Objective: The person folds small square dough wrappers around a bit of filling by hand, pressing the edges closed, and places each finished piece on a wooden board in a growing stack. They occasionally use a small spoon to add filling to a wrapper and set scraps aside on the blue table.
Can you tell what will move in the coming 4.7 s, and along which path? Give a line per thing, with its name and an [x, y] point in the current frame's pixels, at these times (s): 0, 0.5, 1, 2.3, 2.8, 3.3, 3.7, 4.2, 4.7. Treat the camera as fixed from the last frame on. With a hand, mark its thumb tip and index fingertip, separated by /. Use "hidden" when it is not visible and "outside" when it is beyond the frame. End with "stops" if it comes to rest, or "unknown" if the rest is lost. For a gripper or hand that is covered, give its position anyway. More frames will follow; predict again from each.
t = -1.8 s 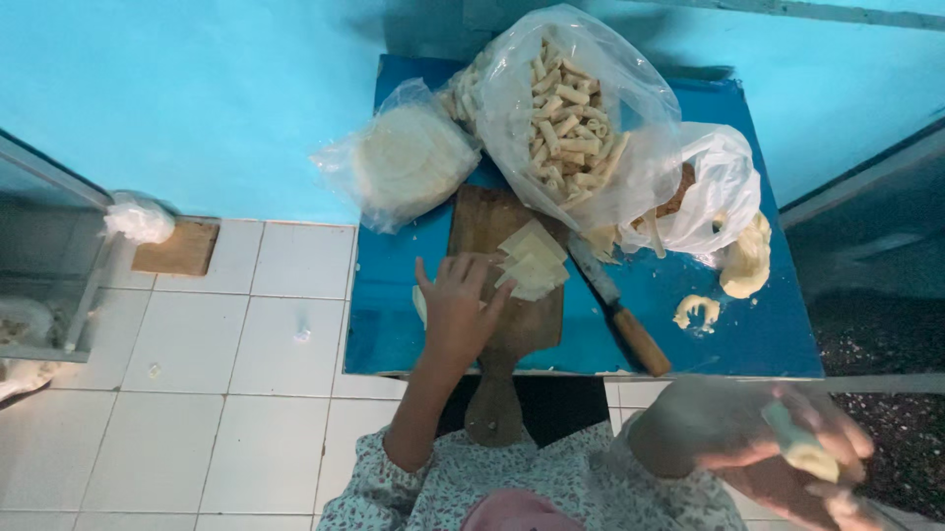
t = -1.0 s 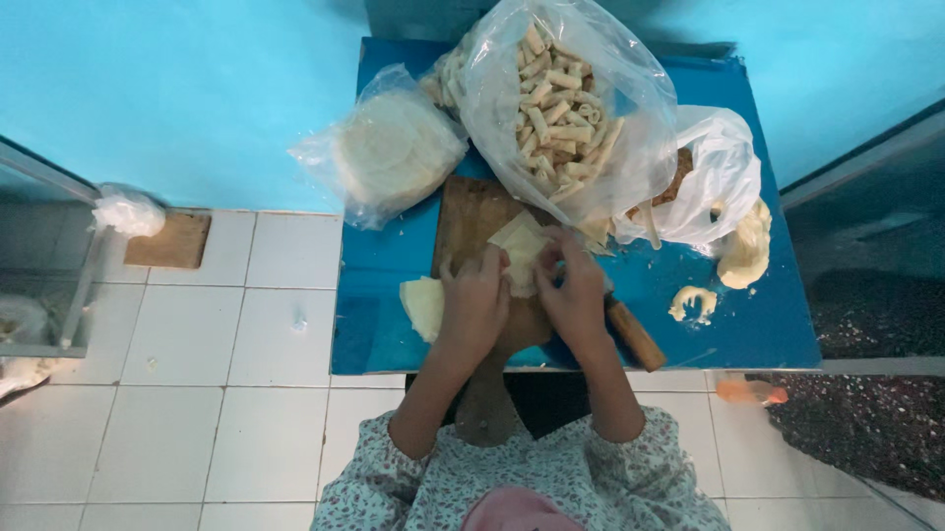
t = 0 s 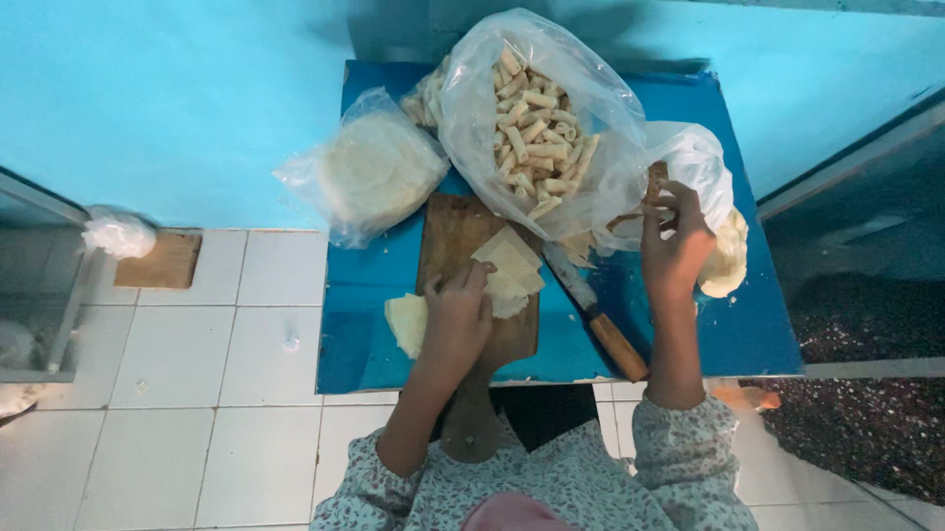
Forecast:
small cream plastic spoon: [650, 211] [650, 214] [660, 216] [508, 319] [590, 316] [564, 311] [544, 313] [543, 312] [555, 306]
small square dough wrapper: [508, 296] [508, 296] [508, 296] [477, 326] [509, 294] [515, 317] stops
left hand: [484, 300]/[492, 270] [482, 297]/[493, 263] [477, 297]/[473, 253] [448, 315]/[451, 260] [498, 293]/[503, 256] [488, 308]/[487, 263] [484, 313]/[476, 265] [491, 307]/[488, 265] [492, 311]/[488, 267]
right hand: [650, 208]/[666, 185] [663, 208]/[678, 184] [681, 211]/[698, 185] [529, 331]/[539, 312] [620, 327]/[640, 313] [594, 318]/[613, 302] [570, 323]/[589, 309] [569, 326]/[589, 316] [585, 317]/[607, 304]

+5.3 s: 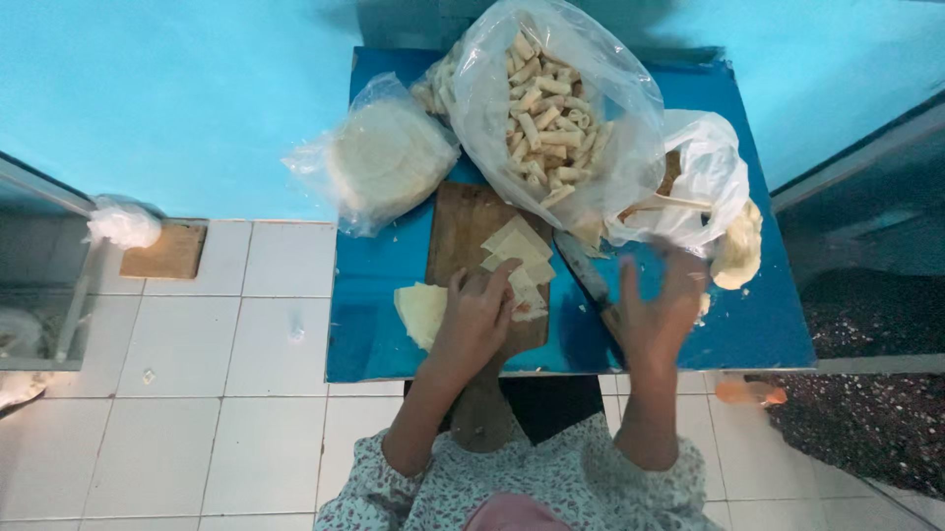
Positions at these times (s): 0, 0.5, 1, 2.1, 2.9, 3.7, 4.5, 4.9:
small square dough wrapper: [527, 302] [522, 298] [519, 294] [516, 289] [517, 298] [510, 299] [519, 288] [516, 280]
left hand: [509, 303]/[517, 263] [508, 302]/[516, 257] [511, 301]/[514, 258] [507, 303]/[519, 256] [508, 303]/[517, 258] [503, 318]/[507, 294] [508, 292]/[510, 277] [508, 296]/[506, 288]
right hand: [627, 260]/[654, 238] [539, 302]/[554, 269] [532, 304]/[549, 264] [519, 303]/[532, 280] [530, 316]/[542, 285] [523, 310]/[531, 295] [527, 300]/[536, 274] [522, 303]/[533, 282]

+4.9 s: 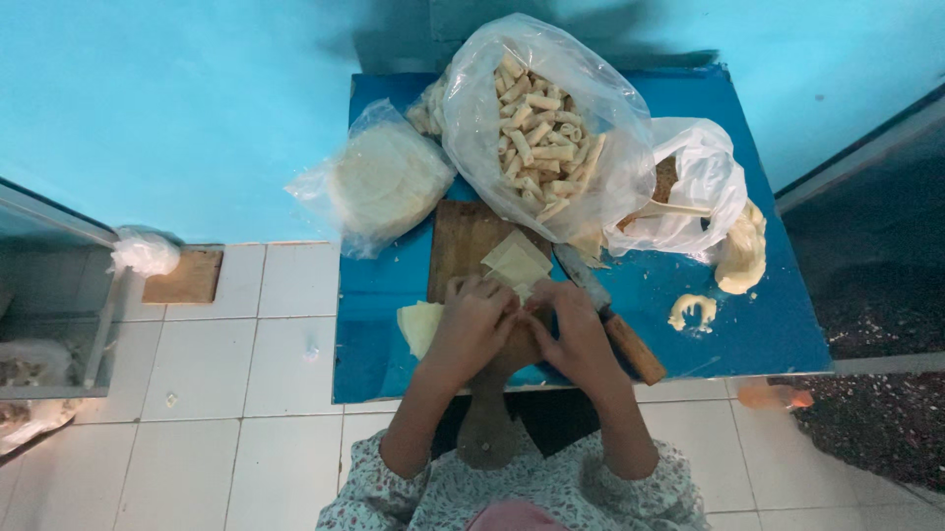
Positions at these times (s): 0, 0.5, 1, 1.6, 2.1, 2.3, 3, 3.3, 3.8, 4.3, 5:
small cream plastic spoon: [670, 209] [670, 209] [670, 209] [670, 209] [670, 209] [670, 209] [670, 209] [661, 208] [664, 196] [663, 212] [573, 270]
left hand: [514, 316]/[511, 308] [511, 306]/[512, 303] [514, 309]/[510, 299] [511, 299]/[511, 294] [499, 283]/[505, 261] [512, 296]/[507, 252] [493, 281]/[475, 262] [488, 279]/[478, 270] [486, 275]/[478, 250] [485, 279]/[465, 242] [475, 283]/[476, 253]
right hand: [528, 322]/[537, 302] [533, 308]/[535, 294] [529, 308]/[537, 289] [537, 302]/[538, 287] [532, 291]/[533, 263] [529, 292]/[543, 263] [671, 201]/[696, 170] [667, 220]/[675, 192] [674, 200]/[679, 180] [678, 208]/[698, 186] [596, 271]/[608, 245]

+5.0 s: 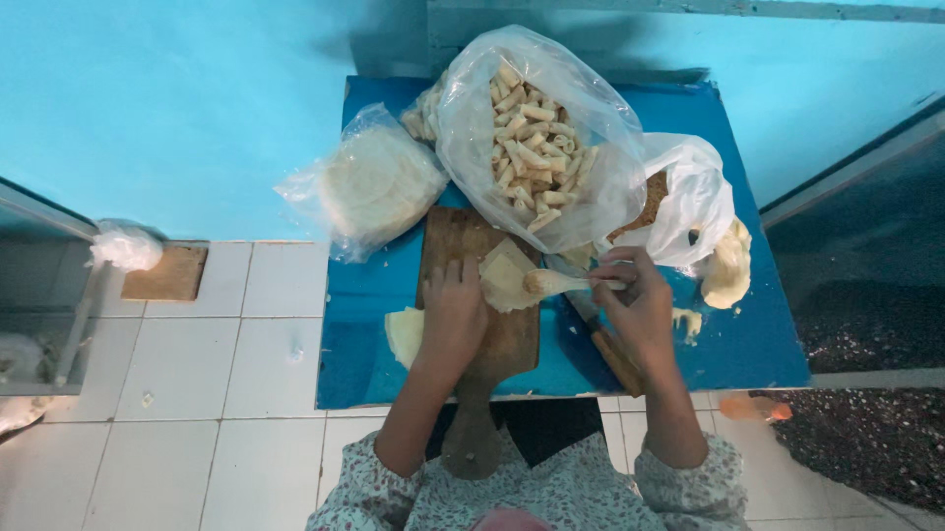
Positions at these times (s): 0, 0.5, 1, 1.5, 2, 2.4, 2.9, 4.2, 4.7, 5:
small cream plastic spoon: [573, 282] [540, 285] [618, 268] [641, 236] stops
left hand: [475, 295]/[476, 263] [483, 289]/[469, 248] [497, 285]/[488, 257] [504, 295]/[503, 283] [502, 302]/[502, 293] [496, 308]/[499, 294] [500, 308]/[505, 292] [501, 296]/[507, 285] [502, 289]/[504, 282] [502, 284]/[504, 276]
right hand: [597, 284]/[609, 258] [556, 297]/[561, 285] [644, 278]/[655, 265] [560, 298]/[578, 276] [521, 295]/[532, 274] [523, 313]/[524, 288] [525, 301]/[526, 283] [525, 299]/[528, 280] [525, 288]/[523, 277] [521, 296]/[525, 273]

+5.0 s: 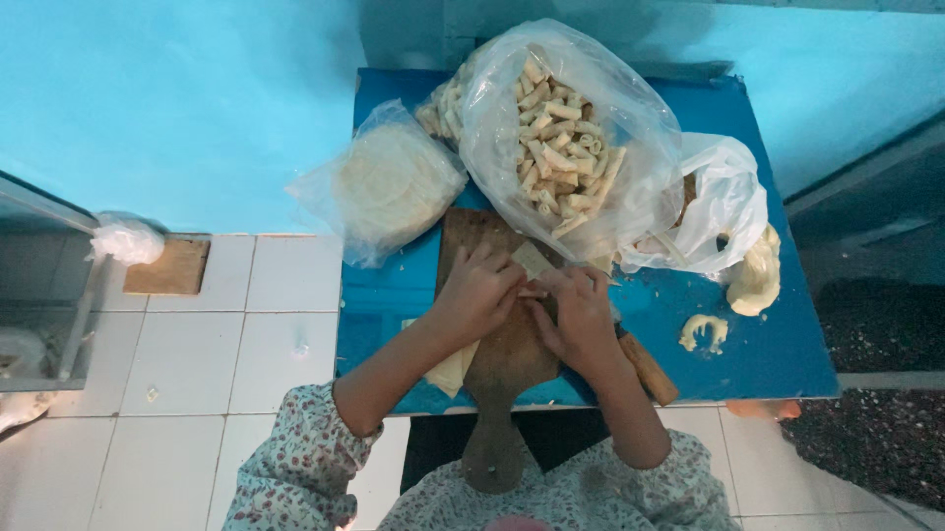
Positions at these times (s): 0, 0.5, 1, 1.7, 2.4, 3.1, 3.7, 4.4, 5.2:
small cream plastic spoon: [661, 243] [661, 243] [661, 243] [661, 243] [661, 243] [678, 229] [681, 234] [616, 292] [554, 286]
left hand: [517, 292]/[520, 284] [514, 291]/[518, 284] [508, 283]/[519, 266] [526, 291]/[525, 240] [513, 286]/[504, 256] [508, 283]/[498, 264] [509, 274]/[501, 257] [510, 272]/[504, 251] [511, 265]/[508, 250]
right hand: [537, 305]/[543, 282] [546, 301]/[540, 286] [540, 292]/[541, 268] [532, 304]/[554, 274] [688, 232]/[722, 205] [697, 229]/[711, 208] [695, 231]/[720, 212] [646, 296]/[674, 272] [570, 305]/[583, 305]

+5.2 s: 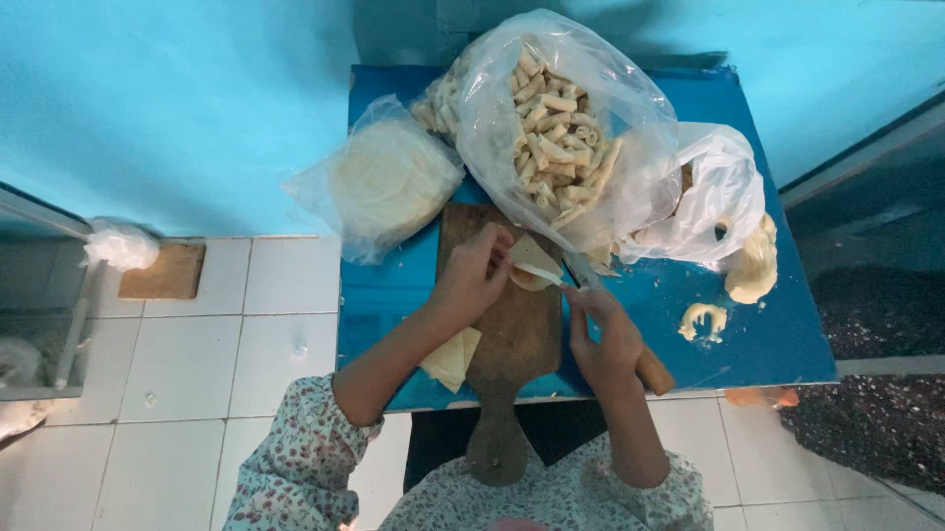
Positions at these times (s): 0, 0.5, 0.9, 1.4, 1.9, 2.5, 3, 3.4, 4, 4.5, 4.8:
small cream plastic spoon: [554, 279] [712, 228] [676, 281] stops
small square dough wrapper: [533, 264] [539, 268] [537, 268] [527, 261] [529, 257] [532, 259] [530, 259] [530, 260] [529, 252] [527, 247] [525, 245]
left hand: [510, 259]/[507, 243] [519, 272]/[525, 251] [524, 270]/[520, 261] [516, 273]/[519, 254] [518, 280]/[518, 271] [525, 270]/[529, 263] [520, 270]/[519, 262] [519, 272]/[519, 264] [518, 261]/[519, 252] [520, 263]/[519, 255] [516, 254]/[522, 241]
right hand: [571, 298]/[584, 297] [699, 268]/[745, 241] [553, 283]/[573, 262] [536, 283]/[549, 267] [545, 291]/[542, 268] [546, 280]/[549, 264] [544, 282]/[548, 265] [549, 275]/[547, 256] [540, 272]/[542, 248] [540, 274]/[537, 251] [532, 276]/[534, 245]

